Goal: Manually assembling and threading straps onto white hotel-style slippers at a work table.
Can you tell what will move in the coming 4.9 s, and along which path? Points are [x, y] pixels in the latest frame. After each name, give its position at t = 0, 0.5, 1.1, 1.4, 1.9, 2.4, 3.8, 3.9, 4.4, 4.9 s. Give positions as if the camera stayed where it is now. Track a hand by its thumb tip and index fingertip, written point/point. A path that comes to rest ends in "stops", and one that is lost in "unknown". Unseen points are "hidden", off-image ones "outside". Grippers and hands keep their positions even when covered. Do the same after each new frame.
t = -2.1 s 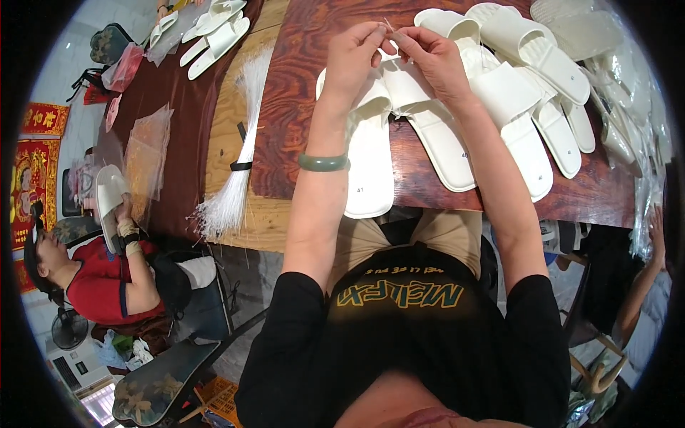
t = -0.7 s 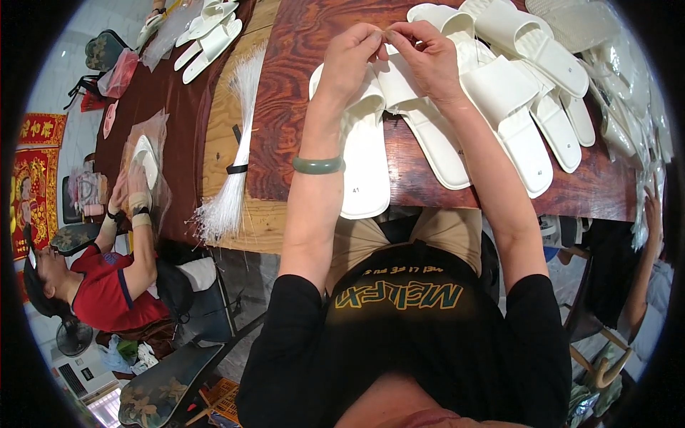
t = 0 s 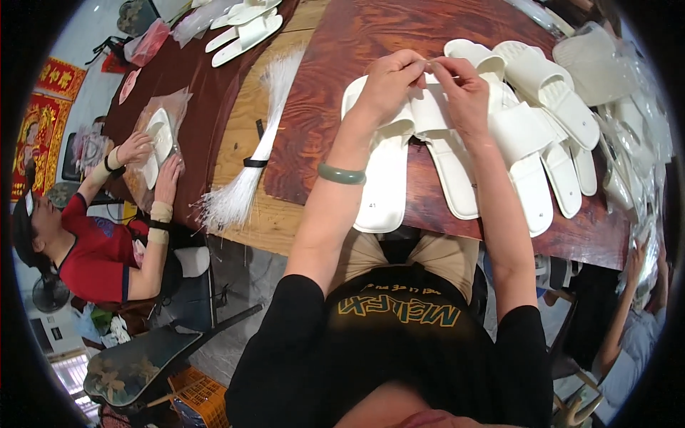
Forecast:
white slipper: [382, 171] [382, 171] [382, 171] [382, 171] [382, 171] [382, 171] [239, 115] [213, 117] [211, 131] [211, 131]
white slipper: [446, 152] [446, 152] [446, 152] [446, 152] [446, 152] [446, 152] [202, 81] [178, 100] [178, 156] [178, 156]
left hand: [423, 65]/[430, 71] [420, 63]/[426, 69] [423, 66]/[428, 73] [423, 67]/[428, 75] [403, 51]/[412, 59] unknown
right hand: [435, 66]/[433, 63] [435, 68]/[434, 64] [432, 68]/[431, 66] [432, 68]/[430, 65] [439, 63]/[439, 57] [446, 59]/[452, 51] [468, 103]/[469, 98] [460, 107]/[461, 101] [462, 152]/[461, 139] [547, 112]/[548, 99]

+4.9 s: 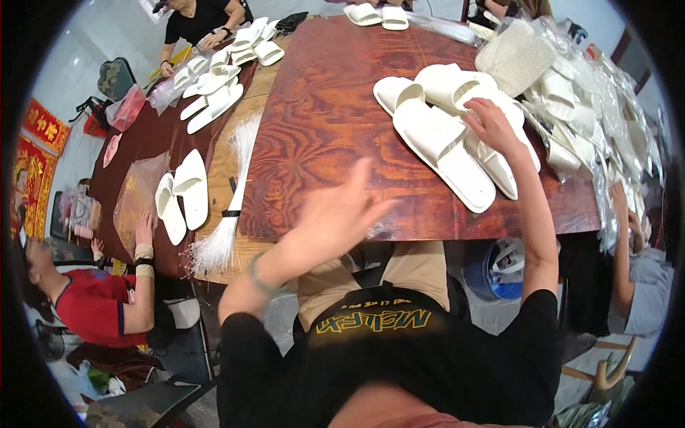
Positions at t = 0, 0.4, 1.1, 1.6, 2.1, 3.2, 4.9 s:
white slipper: [445, 153] [450, 161] [334, 184] [329, 183] stops
white slipper: [471, 102] [479, 104] [395, 172] [384, 179] stops
thin white plastic tie: hidden hidden hidden [322, 188] [363, 180] [473, 84] [465, 99]
left hand: [388, 204]/[362, 166] [443, 155]/[413, 121] [314, 173]/[302, 146] [329, 187]/[281, 152] [346, 203]/[346, 198] outside/[131, 412] unknown
right hand: [467, 116]/[467, 105] [447, 106]/[459, 110] [364, 164]/[378, 170] [331, 204]/[323, 186] [372, 175]/[372, 173] [505, 142]/[521, 119] [561, 135]/[579, 111]

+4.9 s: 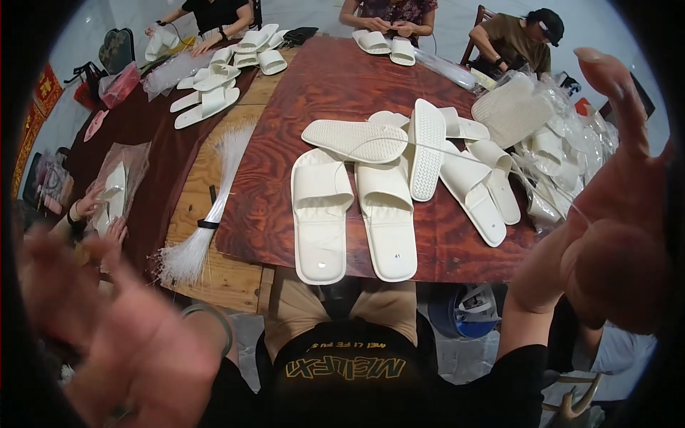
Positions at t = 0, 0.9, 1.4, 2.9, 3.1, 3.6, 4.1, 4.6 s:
thin white plastic tie: [503, 171] [416, 233] [338, 190] [316, 147] [331, 147] [320, 204] [329, 241] [381, 230]
right hand: [576, 217]/[596, 202] [425, 240]/[425, 223] [354, 188]/[350, 181] [328, 141]/[326, 143] [333, 140]/[331, 141] [331, 229]/[328, 221] [337, 249]/[333, 241] [404, 231]/[403, 231]

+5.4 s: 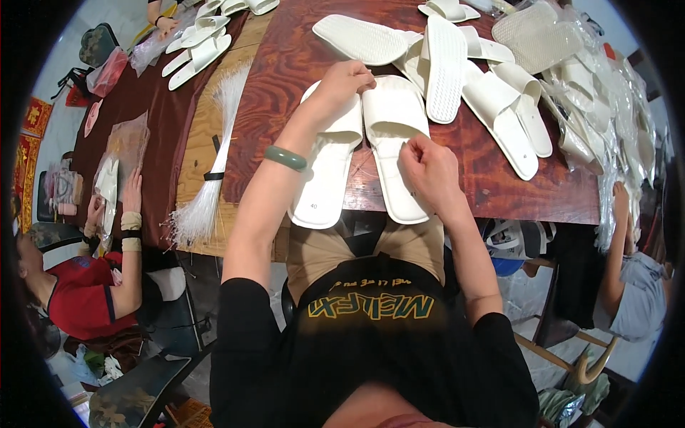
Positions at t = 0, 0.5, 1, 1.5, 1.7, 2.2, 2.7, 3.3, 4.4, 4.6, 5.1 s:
white slipper: [326, 155] [323, 174] stops
white slipper: [398, 148] [398, 148] [395, 134] [399, 124] [400, 128] [401, 132] [398, 133] [393, 150] stops
thin white plastic tie: [380, 148] [377, 148] hidden hidden hidden [355, 157] [360, 157] [343, 71] [348, 74] stops
left hand: [372, 76]/[372, 83] [374, 79]/[378, 85] [377, 87]/[376, 89] [391, 90]/[389, 89] [387, 90]/[388, 91] [351, 76]/[356, 80] [359, 66]/[366, 70] [337, 66]/[346, 67] [339, 76]/[349, 81] stops
right hand: [407, 148]/[410, 153] [395, 133]/[401, 137] [403, 129]/[404, 130] [405, 128]/[415, 129] [403, 129]/[413, 131] [392, 123]/[399, 125] [394, 128]/[399, 127] [349, 78]/[344, 72] [355, 78]/[358, 73] stops

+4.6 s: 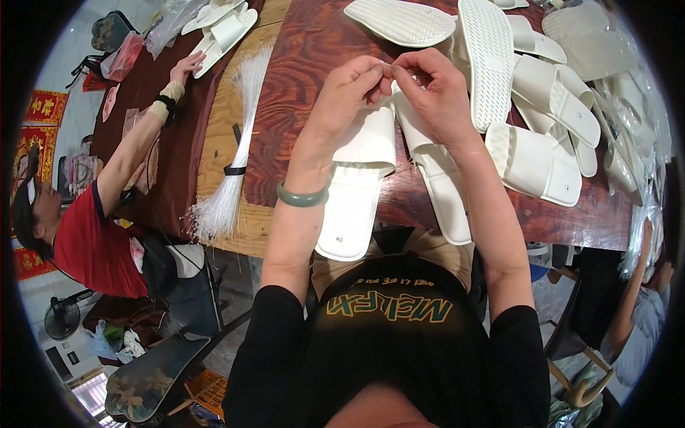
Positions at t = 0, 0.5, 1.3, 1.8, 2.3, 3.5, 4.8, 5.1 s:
white slipper: [356, 180] [356, 180] [356, 180] [356, 180] [356, 180] [356, 180] [203, 140] [191, 150]
white slipper: [435, 166] [435, 166] [435, 166] [435, 166] [435, 166] [435, 166] [161, 168] [163, 168]
white slipper: [487, 64] [487, 64] [487, 64] [487, 64] [487, 64] [487, 64] [487, 64] [492, 46]
right hand: [398, 71]/[400, 66] [397, 72]/[400, 68] [398, 74]/[399, 69] [399, 74]/[400, 69] [401, 75]/[401, 71] [472, 32]/[460, 25] [509, 121]/[533, 92] [493, 82]/[512, 52]

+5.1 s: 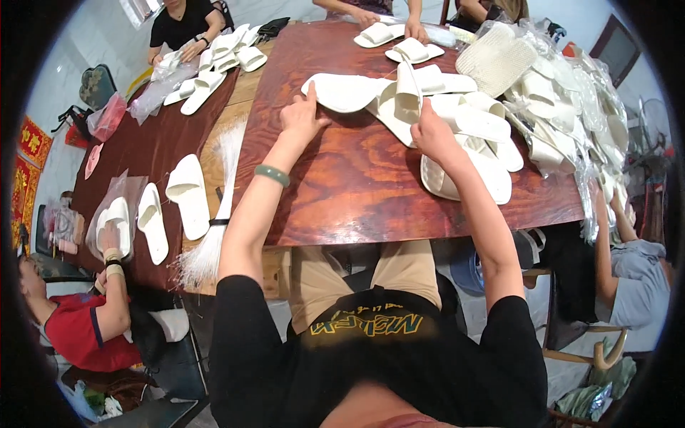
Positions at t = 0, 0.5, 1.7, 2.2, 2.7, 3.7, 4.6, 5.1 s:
white slipper: [345, 92] [358, 67] stops
white slipper: [408, 96] [424, 78] [393, 68] [393, 68] [393, 68] [393, 68] [393, 68] hidden
white slipper: [467, 174] [467, 174] [467, 174] [467, 174] [467, 174] [322, 174] [331, 187] [335, 193]
thin white plastic tie: hidden hidden [337, 188] [342, 203] [352, 181] [333, 202] [360, 187] [367, 182]
left hand: [323, 115]/[309, 88] [367, 89]/[350, 101] [261, 164]/[323, 173] [344, 238]/[352, 242] [330, 186]/[337, 194] [330, 174]/[340, 179] [330, 124]/[312, 130] [350, 119]/[352, 122]
right hand: [413, 124]/[424, 96] [438, 75]/[445, 74] [361, 203]/[355, 192] [343, 183]/[347, 183] [334, 129]/[338, 126] [340, 235]/[329, 229] [364, 207]/[358, 196] [408, 202]/[410, 198]

